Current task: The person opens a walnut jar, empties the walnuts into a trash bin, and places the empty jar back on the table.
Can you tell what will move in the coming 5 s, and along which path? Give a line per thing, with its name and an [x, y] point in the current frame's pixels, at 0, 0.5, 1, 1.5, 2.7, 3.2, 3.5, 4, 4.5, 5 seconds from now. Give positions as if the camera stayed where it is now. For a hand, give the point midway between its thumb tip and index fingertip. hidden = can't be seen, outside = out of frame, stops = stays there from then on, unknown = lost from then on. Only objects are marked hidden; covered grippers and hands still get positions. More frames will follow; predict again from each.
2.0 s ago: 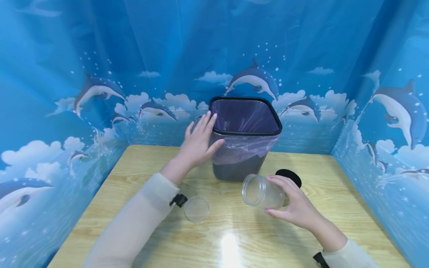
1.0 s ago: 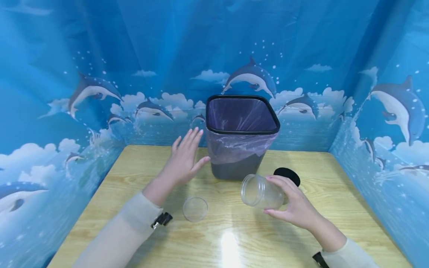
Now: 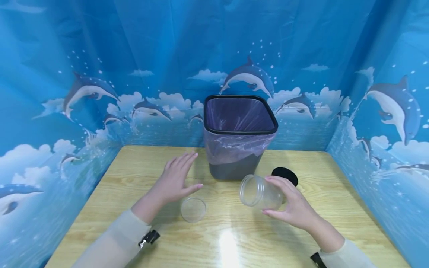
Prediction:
clear plastic jar: [262, 194] [262, 193] [261, 194] [260, 194] [259, 196] [259, 196] [257, 196] [254, 196] [252, 195] [249, 194]
clear round jar lid: [194, 209] [194, 209] [194, 209] [194, 209] [195, 210] [196, 211] [197, 208] [202, 200] [208, 195] [213, 194]
left hand: [199, 169] [197, 181] [193, 194] [192, 203] [194, 209] [195, 209] [196, 206] [201, 199] [208, 193] [213, 192]
right hand: [264, 196] [264, 197] [263, 197] [262, 197] [261, 199] [261, 199] [259, 199] [256, 198] [253, 198] [251, 197]

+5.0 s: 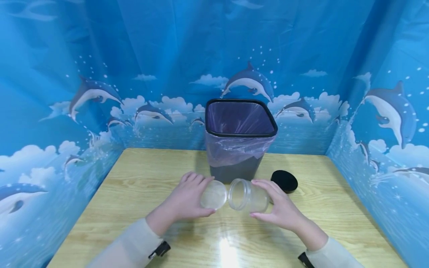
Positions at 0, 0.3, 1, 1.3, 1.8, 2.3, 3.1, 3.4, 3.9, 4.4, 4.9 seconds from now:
clear round jar lid: [214, 195] [215, 194] [216, 195] [218, 194] [220, 196] [224, 196] [226, 197] stops
left hand: [213, 194] [214, 194] [219, 193] [222, 194] [227, 196] [231, 197] [233, 195] [232, 193] [231, 191] [232, 191] [234, 196]
right hand: [251, 199] [251, 199] [247, 200] [246, 200] [244, 201] stops

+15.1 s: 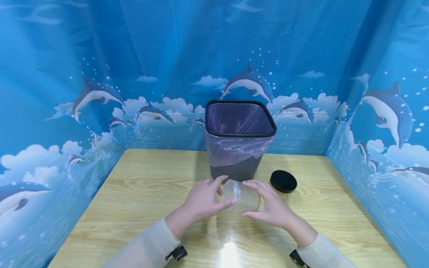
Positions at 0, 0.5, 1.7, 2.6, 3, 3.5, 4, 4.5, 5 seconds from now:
clear plastic jar: [245, 197] [245, 197] [244, 198] [244, 198] [243, 198] [242, 198] [240, 197] [234, 197] [224, 193]
clear round jar lid: [230, 194] [229, 194] [229, 196] [228, 196] [227, 196] [227, 196] [224, 196] [220, 196] [210, 192]
left hand: [230, 188] [232, 191] [233, 195] [232, 194] [231, 194] [231, 195] [229, 194] [224, 194] [214, 191]
right hand: [242, 199] [242, 200] [243, 201] [242, 200] [241, 201] [241, 201] [241, 200] [244, 198] [249, 194]

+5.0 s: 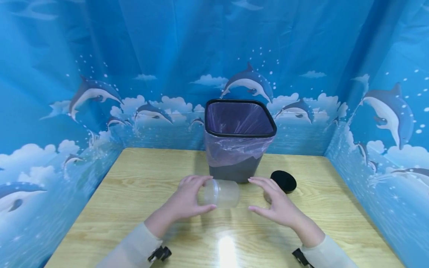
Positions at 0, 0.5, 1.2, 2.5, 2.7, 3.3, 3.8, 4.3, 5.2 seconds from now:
clear plastic jar: [223, 194] [211, 190] [200, 188] [185, 184] [184, 183] [184, 181] stops
clear round jar lid: [209, 193] [198, 188] [189, 186] [182, 177] [182, 176] [183, 174] stops
left hand: [213, 191] [204, 188] [192, 184] [185, 176] [184, 174] stops
right hand: [249, 194] [256, 191] [267, 186] [282, 180] [283, 180] [284, 179] [287, 179] [288, 178] [291, 178]

